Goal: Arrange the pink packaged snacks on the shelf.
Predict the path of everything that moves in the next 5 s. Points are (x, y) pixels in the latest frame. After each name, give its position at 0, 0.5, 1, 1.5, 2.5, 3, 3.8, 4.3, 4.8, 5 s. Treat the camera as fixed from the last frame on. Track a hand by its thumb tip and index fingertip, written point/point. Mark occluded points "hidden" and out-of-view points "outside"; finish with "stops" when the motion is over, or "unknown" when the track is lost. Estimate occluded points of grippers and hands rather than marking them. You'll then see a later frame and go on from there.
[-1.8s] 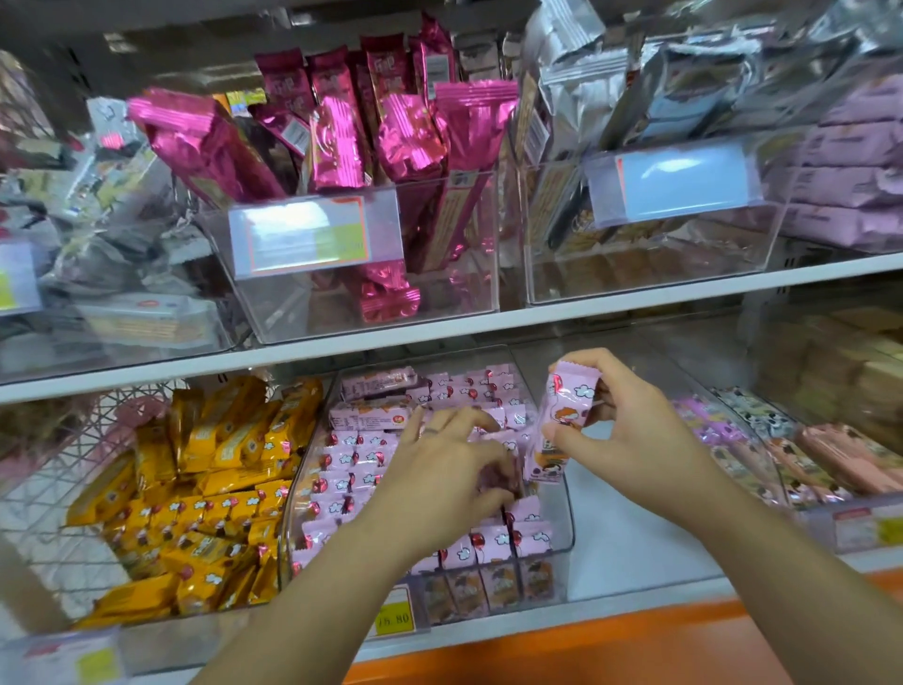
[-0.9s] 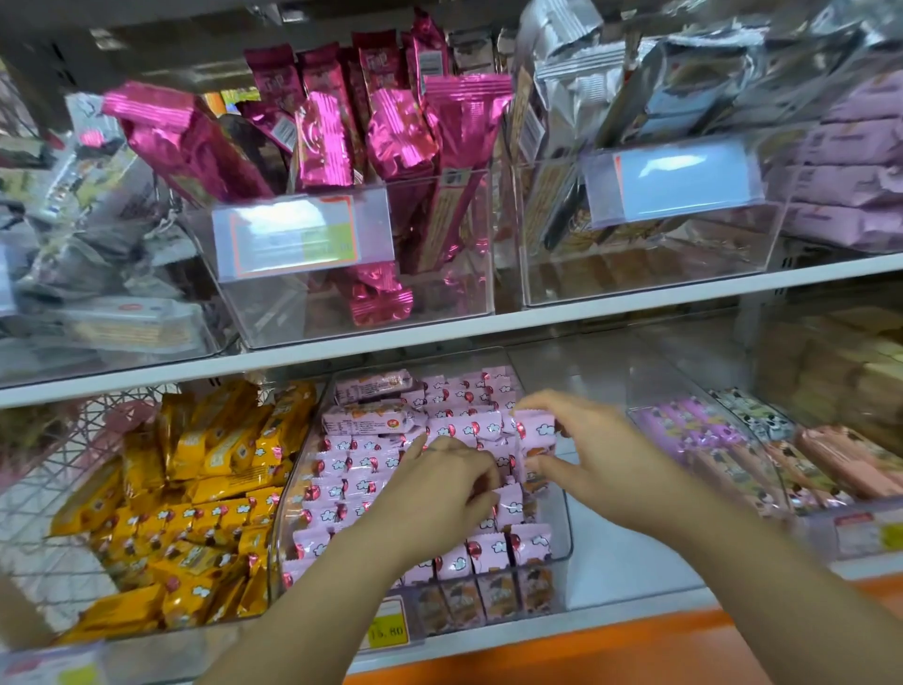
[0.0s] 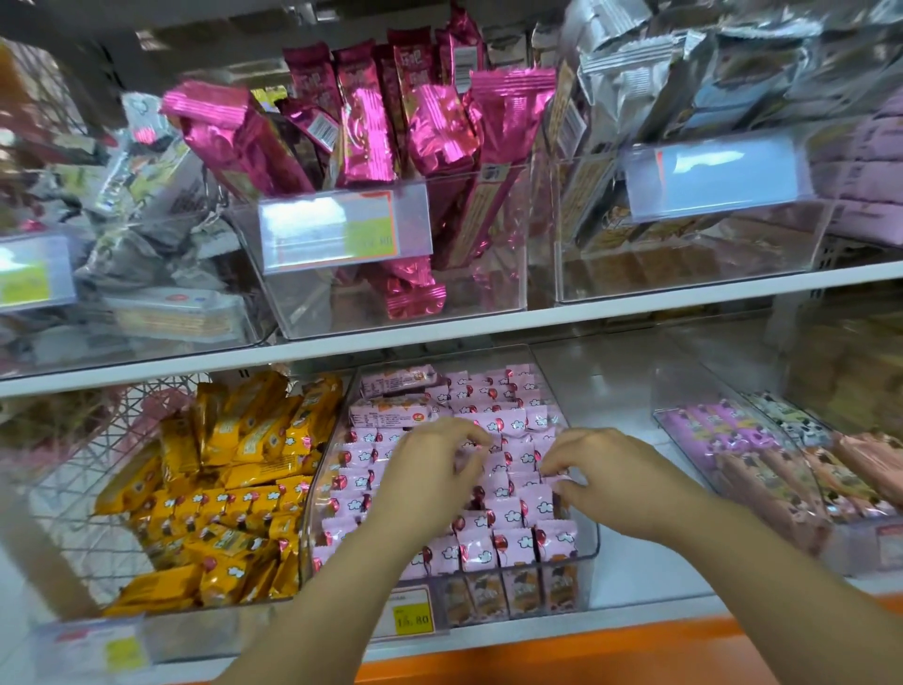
pink snack packet: (392, 412) (416, 398) (532, 413) (525, 389) (558, 409) (583, 392) (545, 463) (549, 483) (556, 492) (558, 496)
pink snack packet: (398, 380) (398, 380) (398, 380) (408, 376) (441, 420) (449, 397) (478, 436) (473, 445) (484, 447) (494, 442)
left hand: (483, 446)/(496, 438) (402, 411)/(421, 388) (519, 434)/(517, 388) (418, 394)/(408, 358) (446, 412)/(443, 381) (452, 402)/(448, 369) (491, 448)/(474, 418) (490, 458)/(472, 437) (502, 457)/(483, 436) (508, 451)/(488, 411)
right hand: (548, 468)/(531, 467) (549, 446)/(533, 430) (521, 424)/(526, 407) (535, 394)/(546, 378) (567, 413)/(574, 382) (580, 395)/(585, 358) (539, 449)/(517, 424) (537, 473)/(529, 455) (555, 478)/(546, 477) (548, 451)/(524, 426)

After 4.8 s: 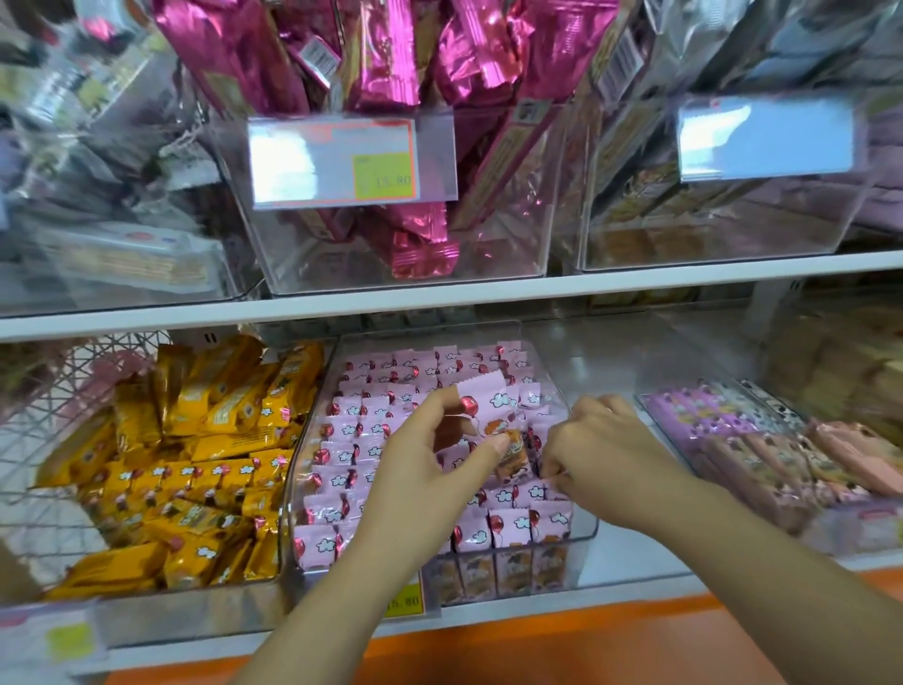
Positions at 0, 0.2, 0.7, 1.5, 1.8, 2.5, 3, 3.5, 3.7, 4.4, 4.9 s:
pink snack packet: (495, 424) (508, 418) (613, 426) (591, 502) (581, 522) (576, 535) (575, 524) hidden hidden hidden hidden
left hand: (508, 435)/(487, 412) (516, 429)/(495, 386) (575, 483)/(563, 452) (544, 506)/(527, 517) (541, 514)/(525, 517) (531, 519)/(517, 515) (541, 520)/(521, 520) (543, 508)/(545, 452) (548, 502)/(544, 445) (539, 498)/(536, 437) (475, 493)/(484, 441)
right hand: (552, 458)/(540, 456) (552, 430)/(527, 403) (577, 425)/(570, 379) (555, 495)/(547, 453) (575, 555)/(566, 513) (576, 532)/(569, 516) (563, 520)/(560, 494) (555, 506)/(556, 510) (570, 464)/(556, 454) (544, 462)/(536, 454) (521, 495)/(518, 437)

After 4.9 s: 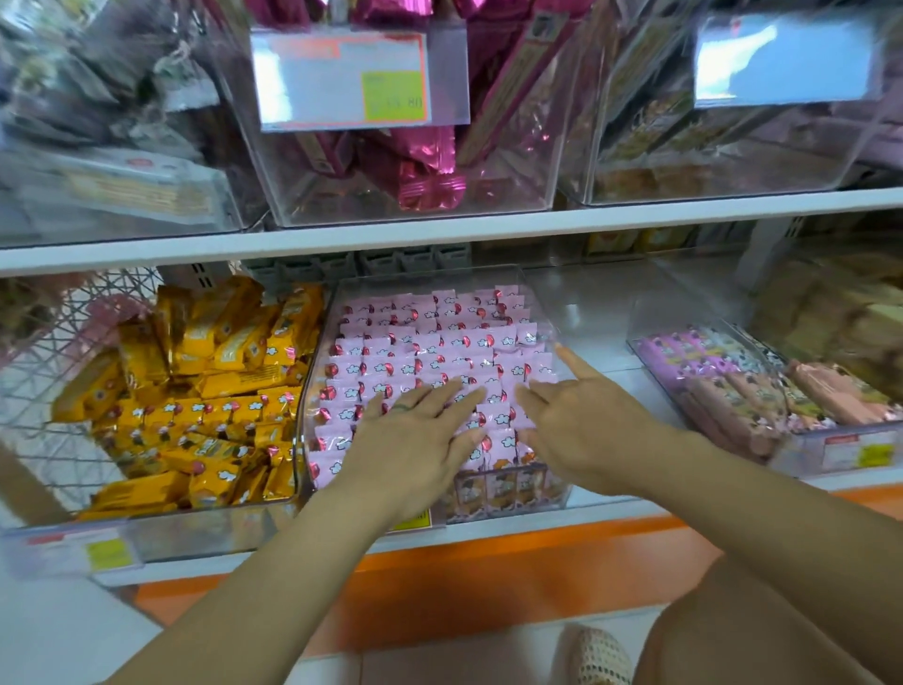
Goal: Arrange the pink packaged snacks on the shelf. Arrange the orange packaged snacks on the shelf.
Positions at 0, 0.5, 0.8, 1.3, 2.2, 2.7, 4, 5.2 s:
orange snack packet: hidden hidden hidden hidden (147, 386) (248, 316) hidden hidden
orange snack packet: hidden hidden hidden hidden (160, 472) (160, 472) (129, 344) (193, 312)
left hand: (477, 424)/(484, 378) (402, 453)/(403, 423) (341, 487)/(365, 447) (210, 470)/(221, 418) (84, 450)/(86, 408) (113, 428)/(111, 406) (90, 416)/(70, 370) (11, 473)/(5, 446)
right hand: (519, 426)/(517, 376) (439, 465)/(418, 406) (414, 455)/(382, 421) (213, 458)/(208, 420) (160, 399)/(120, 356) (241, 334)/(245, 301) (152, 368)/(153, 352) (126, 507)/(155, 458)

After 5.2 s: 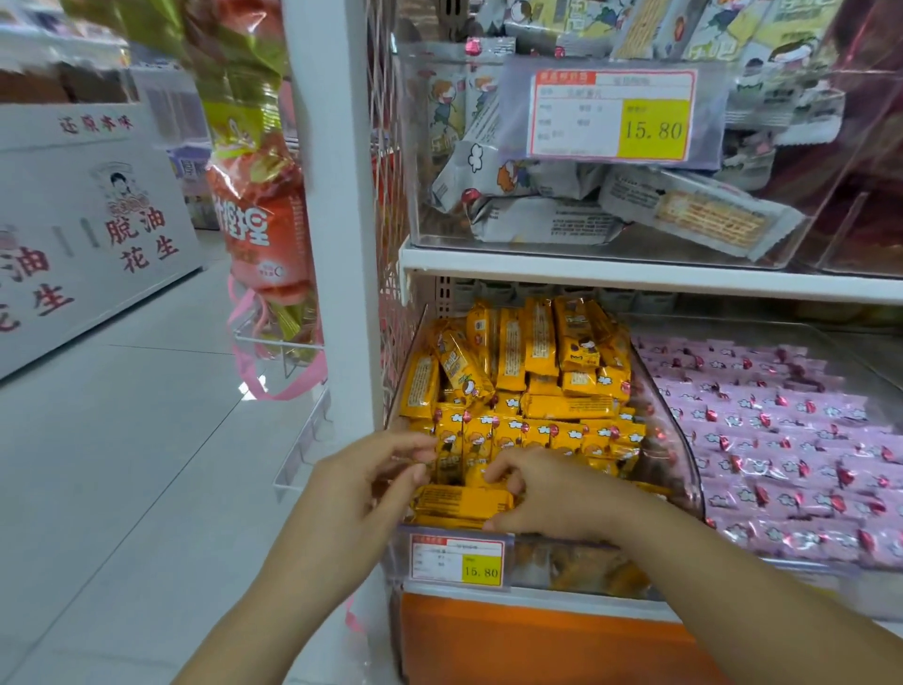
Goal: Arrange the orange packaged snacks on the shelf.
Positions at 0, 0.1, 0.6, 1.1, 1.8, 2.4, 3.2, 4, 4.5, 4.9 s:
orange snack packet: (463, 501) (463, 501) (452, 494) (463, 500) (410, 433) (404, 423) (383, 409) (433, 435) (477, 445) (519, 428)
orange snack packet: hidden hidden hidden hidden (476, 461) (467, 438) (427, 347) stops
orange snack packet: hidden hidden hidden hidden hidden (494, 494) (494, 494) (494, 466) (554, 472) (621, 398)
left hand: (422, 467)/(446, 443) (423, 462)/(448, 437) (431, 459)/(454, 434) (461, 505)/(480, 451) (406, 422)/(406, 378) (403, 413)/(395, 373) (378, 404)/(366, 364) (434, 438)/(428, 382) (479, 449)/(478, 389) (523, 418)/(522, 364)
right hand: (475, 519)/(472, 469) (471, 516)/(471, 473) (463, 507)/(460, 478) (479, 516)/(443, 486) (480, 454)/(454, 437) (485, 429)/(449, 419) (438, 386)/(415, 338) (500, 477)/(465, 437) (562, 446)/(574, 427) (641, 405)/(659, 394)

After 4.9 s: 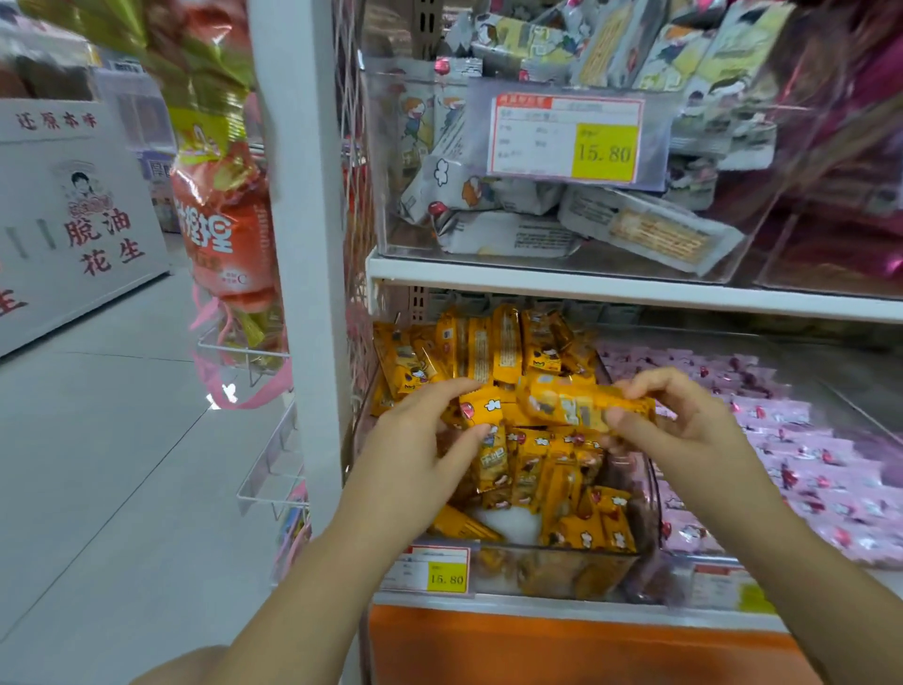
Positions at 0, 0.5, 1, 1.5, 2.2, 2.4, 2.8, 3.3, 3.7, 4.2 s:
orange snack packet: (487, 435) (483, 418) (511, 468) (520, 501) (513, 496) (512, 481) (517, 504) (521, 487) stops
orange snack packet: (581, 405) (526, 444) (540, 492) (562, 497) hidden hidden hidden (565, 496) stops
orange snack packet: hidden hidden hidden (580, 534) (559, 517) (526, 522) (558, 510) (531, 538) stops
orange snack packet: hidden hidden hidden hidden (611, 538) (611, 538) (611, 538) (611, 538) (601, 531) (575, 532)
left hand: (490, 425)/(489, 372) (485, 419)/(488, 384) (516, 463)/(520, 426) (537, 491)/(536, 455) (519, 469)/(519, 448) (516, 476)/(519, 460) (515, 482)/(521, 467) (538, 505)/(531, 463) (529, 503)/(526, 462) (534, 506)/(534, 460)
right hand: (603, 411)/(619, 401) (534, 478)/(545, 423) (525, 484)/(517, 432) (550, 492)/(550, 483) (545, 459)/(531, 469) (536, 488)/(520, 490) (542, 474)/(532, 466) (581, 475)/(562, 475) (581, 524)/(590, 518) (562, 491)/(542, 486)

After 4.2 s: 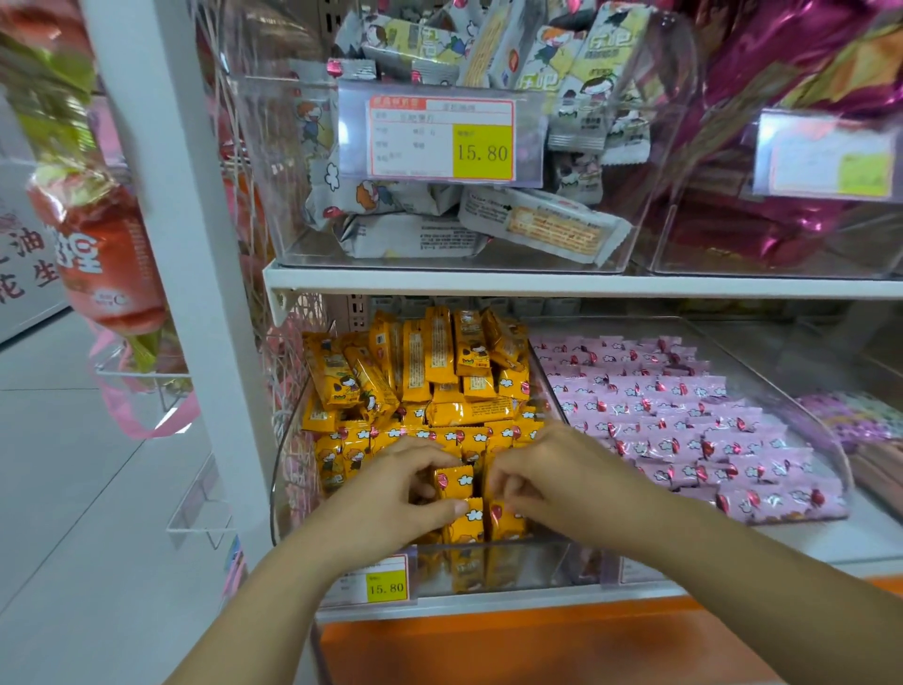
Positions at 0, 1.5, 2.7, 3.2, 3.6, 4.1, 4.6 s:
orange snack packet: (497, 490) (497, 490) (503, 480) (488, 476) (505, 439) (566, 398) (529, 454)
orange snack packet: (505, 525) (521, 536) stops
left hand: (469, 503)/(469, 457) (482, 503)/(486, 478) (480, 501)/(484, 477) (472, 502)/(476, 475) stops
right hand: (495, 486)/(476, 482) (496, 438)/(488, 426) (505, 463)/(487, 442) (477, 473)/(491, 445) (503, 441)/(513, 408) (558, 401)/(559, 371) (518, 463)/(498, 396)

